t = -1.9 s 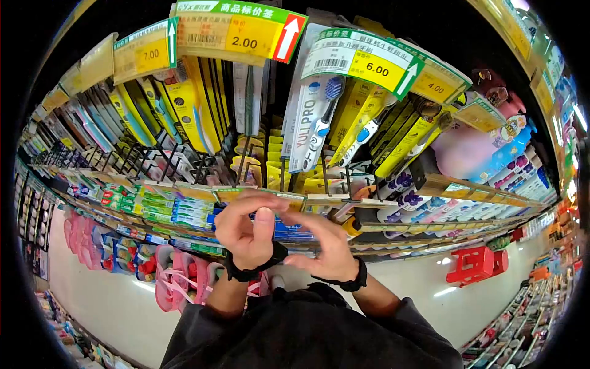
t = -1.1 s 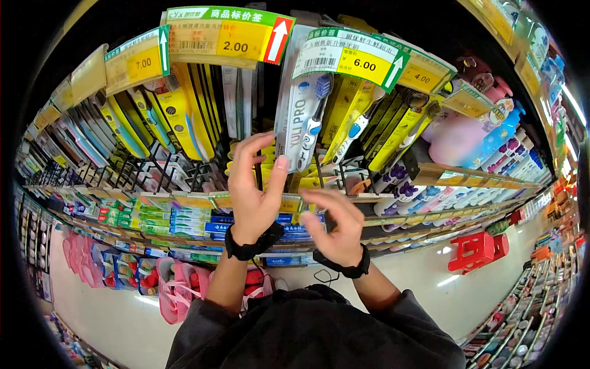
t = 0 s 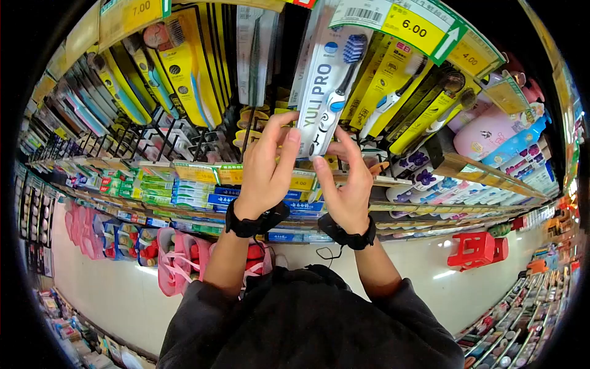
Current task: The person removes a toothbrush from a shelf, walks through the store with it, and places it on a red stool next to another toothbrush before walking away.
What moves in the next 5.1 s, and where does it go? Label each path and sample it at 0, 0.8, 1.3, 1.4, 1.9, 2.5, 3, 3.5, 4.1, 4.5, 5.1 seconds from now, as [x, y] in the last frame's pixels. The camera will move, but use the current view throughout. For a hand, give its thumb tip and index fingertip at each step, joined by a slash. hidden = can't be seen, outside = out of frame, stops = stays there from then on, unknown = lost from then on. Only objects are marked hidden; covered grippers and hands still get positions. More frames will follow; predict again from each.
blue toothbrush in white YULI PRO pack: [327, 90] [330, 93] [329, 94] [328, 95] [330, 95] [332, 109] [316, 218] [360, 118] [357, 118] [387, 210] [438, 281]
left hand: [296, 133]/[296, 116] [303, 145]/[298, 121] [305, 158]/[299, 122] [304, 160]/[300, 123] [301, 160]/[298, 123] [302, 157]/[298, 123] [314, 165]/[305, 121] [306, 157]/[304, 124] [309, 159]/[306, 145] [352, 236]/[349, 227] [410, 306]/[412, 300]
right hand: [315, 160]/[338, 128] [321, 168]/[334, 136] [323, 168]/[333, 135] [323, 168]/[333, 135] [322, 167]/[333, 138] [325, 162]/[330, 144] [327, 164]/[327, 141] [322, 166]/[327, 148] [329, 169]/[332, 152] [373, 239]/[379, 223] [423, 314]/[428, 304]

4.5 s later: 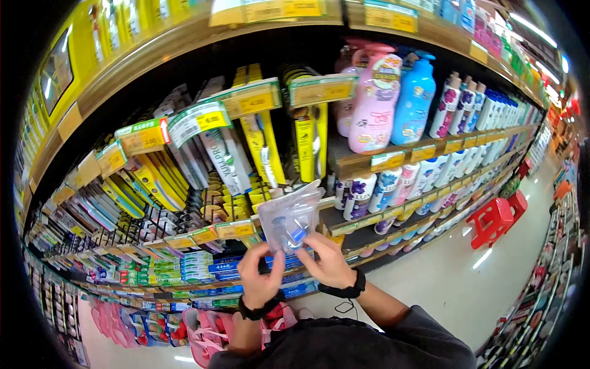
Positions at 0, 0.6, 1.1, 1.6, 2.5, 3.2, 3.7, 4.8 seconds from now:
blue toothbrush in white YULI PRO pack: [289, 224] [390, 267] [446, 283] [489, 285] [534, 272] [552, 289] [554, 290] [561, 245]
left hand: [281, 254]/[273, 247] [390, 303]/[390, 296] [432, 321]/[433, 317] [472, 317]/[469, 317] [519, 288]/[518, 287] [538, 307]/[538, 305] [543, 304]/[543, 302] [557, 255]/[556, 257]
right hand: [298, 251]/[295, 237] [407, 305]/[408, 294] [448, 325]/[450, 314] [477, 324]/[477, 320] [523, 292]/[523, 290] [543, 307]/[544, 306] [545, 306]/[546, 304] [558, 257]/[558, 255]

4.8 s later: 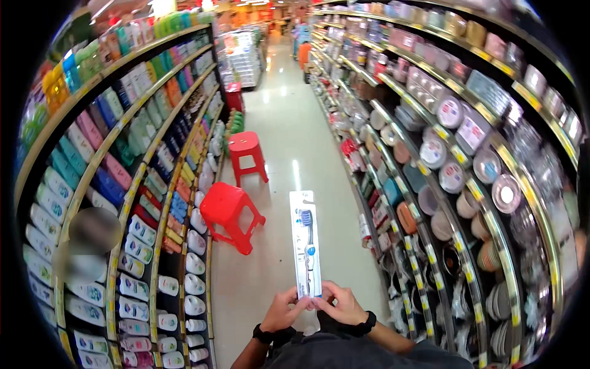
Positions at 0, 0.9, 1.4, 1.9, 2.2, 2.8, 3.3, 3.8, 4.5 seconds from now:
blue toothbrush in white YULI PRO pack: [306, 245] [258, 164] [240, 141] [216, 134] [208, 136] [197, 129] [207, 132] [202, 146] [185, 154]
left hand: [309, 298]/[311, 295] [275, 198]/[277, 201] [249, 163]/[251, 164] [227, 150]/[228, 149] [219, 147]/[220, 147] [213, 132]/[211, 134] [227, 133]/[223, 136] [212, 144]/[209, 148] [192, 157]/[192, 160]
right hand: [315, 300]/[314, 284] [281, 196]/[271, 171] [257, 165]/[249, 146] [229, 153]/[222, 137] [223, 153]/[215, 139] [221, 135]/[209, 128] [220, 130]/[215, 131] [216, 142]/[211, 144] [197, 155]/[190, 150]

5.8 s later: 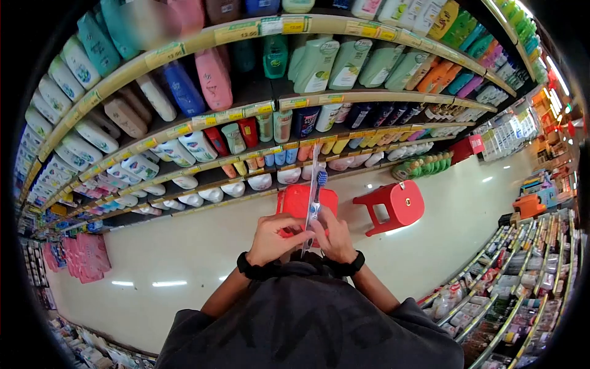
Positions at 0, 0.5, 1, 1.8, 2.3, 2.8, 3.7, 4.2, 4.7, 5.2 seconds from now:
blue toothbrush in white YULI PRO pack: [313, 198] [328, 189] [314, 189] [299, 201] [295, 204] [297, 204] [294, 207] [294, 207] [294, 207] hidden
left hand: [310, 235]/[306, 227] [323, 221]/[319, 214] [303, 209]/[301, 197] [296, 218]/[291, 209] [293, 222]/[289, 213] [294, 222]/[290, 211] [273, 236]/[273, 232] [252, 241]/[252, 235] [191, 291]/[191, 282] [158, 332]/[153, 324]
right hand: [312, 223]/[315, 207] [335, 214]/[334, 199] [323, 207]/[321, 198] [301, 210]/[303, 210] [297, 212]/[298, 215] [299, 215]/[300, 220] [302, 217]/[303, 216] [267, 239]/[263, 235] [206, 286]/[201, 280] [165, 329]/[158, 320]

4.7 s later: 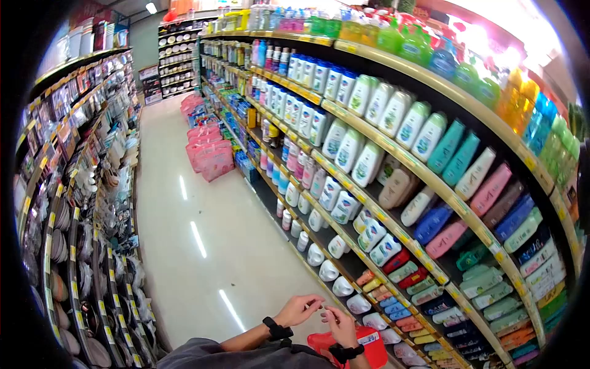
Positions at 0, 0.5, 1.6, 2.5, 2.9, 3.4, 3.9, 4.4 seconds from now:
left hand: [320, 304]/[323, 300] [243, 274]/[246, 267] [178, 211]/[175, 205] [178, 160]/[179, 157] [171, 154]/[172, 150] [185, 136]/[188, 130] [198, 117]/[198, 114] [198, 113]/[199, 110]
right hand: [328, 313]/[326, 307] [249, 281]/[250, 271] [182, 211]/[178, 206] [179, 161]/[181, 158] [171, 153]/[174, 150] [183, 135]/[189, 131] [196, 116]/[199, 113] [198, 111]/[201, 110]

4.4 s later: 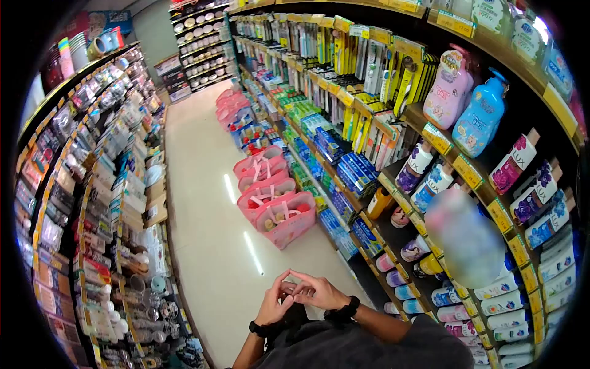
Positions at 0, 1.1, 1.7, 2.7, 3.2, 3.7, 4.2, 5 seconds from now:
left hand: [294, 296]/[288, 270] [287, 206]/[295, 186] [320, 165]/[326, 155] [335, 75]/[343, 67] [358, 78]/[363, 65] [361, 81]/[363, 66] [361, 79]/[364, 68] [359, 79]/[364, 74]
right hand: [294, 299]/[292, 269] [282, 201]/[296, 186] [336, 152]/[334, 145] [342, 82]/[356, 81] [349, 79]/[378, 75] stops

